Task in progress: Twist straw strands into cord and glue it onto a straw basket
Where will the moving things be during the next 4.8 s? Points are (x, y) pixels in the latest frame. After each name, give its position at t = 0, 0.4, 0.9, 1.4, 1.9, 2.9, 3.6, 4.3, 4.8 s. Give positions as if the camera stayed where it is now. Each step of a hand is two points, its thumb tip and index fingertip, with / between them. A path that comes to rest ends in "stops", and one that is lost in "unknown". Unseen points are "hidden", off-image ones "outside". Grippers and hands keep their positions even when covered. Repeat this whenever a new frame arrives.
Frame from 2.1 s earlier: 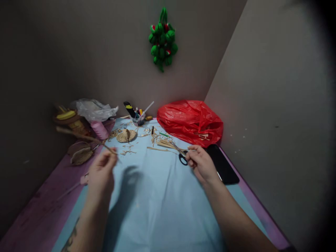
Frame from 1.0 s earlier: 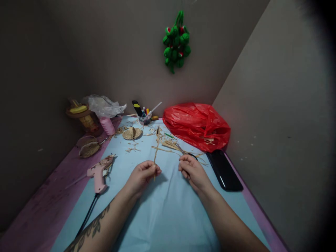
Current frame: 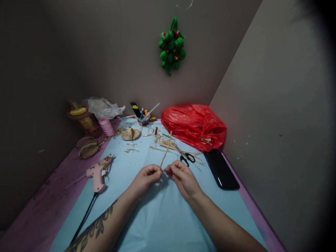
twisted straw cord: (165, 155) (167, 158) (156, 153) (155, 157) (157, 157) (155, 164) (169, 168) (166, 167) (157, 168)
left hand: (162, 173)/(161, 176) (163, 178)/(161, 181) (158, 173)/(157, 173) (158, 172)/(156, 174) (161, 172)/(160, 173) (154, 185)/(154, 182) (158, 188)/(157, 186) (124, 170)/(123, 162) (157, 186)/(157, 184)
right hand: (171, 167)/(172, 170) (162, 182)/(161, 180) (160, 181)/(163, 183) (168, 168)/(171, 171) (161, 173)/(163, 175) (162, 175)/(163, 174) (158, 182)/(159, 179) (160, 180)/(162, 177) (158, 182)/(159, 183)

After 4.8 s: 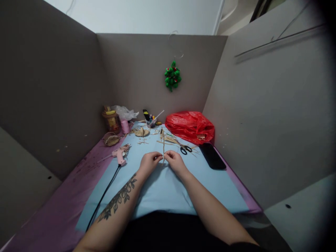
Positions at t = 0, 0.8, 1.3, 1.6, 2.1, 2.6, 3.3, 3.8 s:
twisted straw cord: (164, 146) (158, 159) (165, 142) (166, 158) (165, 145) (149, 171) (154, 163) (164, 146)
left hand: (164, 158)/(164, 157) (163, 152)/(163, 155) (167, 159)/(166, 162) (164, 154)/(164, 156) (163, 159)/(164, 162) (159, 158)/(159, 162) (162, 156)/(161, 159) (170, 162)/(165, 163)
right hand: (165, 155)/(165, 157) (166, 160)/(163, 161) (173, 152)/(171, 154) (166, 159)/(164, 161) (171, 153)/(171, 155) (165, 164)/(164, 166) (166, 163)/(165, 165) (170, 152)/(171, 155)

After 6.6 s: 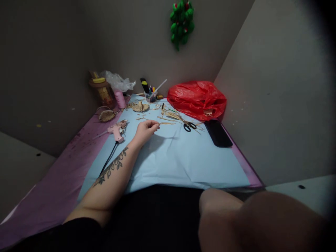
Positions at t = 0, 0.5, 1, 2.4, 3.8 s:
twisted straw cord: (160, 123) (160, 123) (160, 118) (151, 113) (148, 111)
black-handled scissors: (186, 124) (186, 124) (186, 124) (176, 134) (178, 127)
left hand: (159, 125)/(159, 127) (158, 124)/(158, 125) (154, 120)/(154, 121) (146, 117)/(148, 117) (144, 116)/(145, 116)

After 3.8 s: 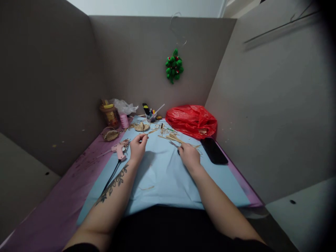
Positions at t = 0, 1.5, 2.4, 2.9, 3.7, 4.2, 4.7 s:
twisted straw cord: (150, 132) (160, 140) (157, 139) (161, 142) (161, 144) (164, 152) (164, 148)
left hand: (147, 137)/(147, 136) (158, 142)/(159, 143) (155, 140)/(156, 141) (159, 144)/(159, 144) (159, 146)/(161, 146) (164, 155)/(165, 157) (164, 154)/(164, 148)
right hand: (180, 148)/(179, 149) (159, 141)/(159, 142) (161, 157)/(163, 161) (161, 148)/(161, 148) (163, 150)/(162, 153) stops

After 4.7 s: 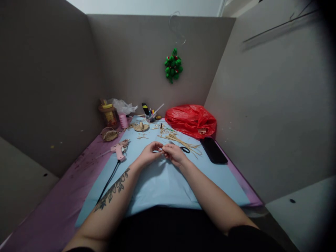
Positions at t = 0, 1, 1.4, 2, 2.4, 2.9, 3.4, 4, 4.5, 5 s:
left hand: (164, 154)/(164, 148) (159, 147)/(156, 149) (159, 147)/(157, 149) (159, 149)/(158, 151) (156, 145)/(157, 142) (159, 151)/(159, 153) (160, 151)/(162, 149) (160, 151)/(161, 151) stops

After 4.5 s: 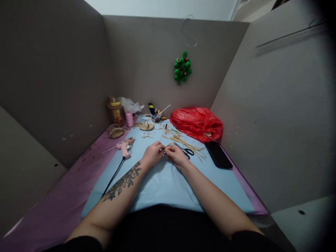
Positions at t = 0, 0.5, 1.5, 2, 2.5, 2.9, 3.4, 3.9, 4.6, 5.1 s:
twisted straw cord: (169, 145) (168, 144) (166, 142) (167, 144) (168, 144) (169, 149) (168, 167) (169, 169) (173, 167) (176, 162)
left hand: (163, 150)/(166, 151) (163, 149)/(164, 151) (167, 148)/(164, 149) (167, 149)/(164, 151) (168, 150)/(165, 151) (171, 150)/(168, 152) (170, 150)/(167, 151) (168, 148)/(169, 147) (166, 150)/(164, 151) (166, 155)/(165, 155)
right hand: (164, 151)/(166, 152) (166, 148)/(168, 151) (169, 147)/(168, 149) (168, 148)/(170, 151) (170, 146)/(169, 147) (170, 147)/(168, 147) (171, 146)/(170, 146) (171, 147)/(170, 147) (176, 144)/(175, 145) (183, 140)/(182, 142)

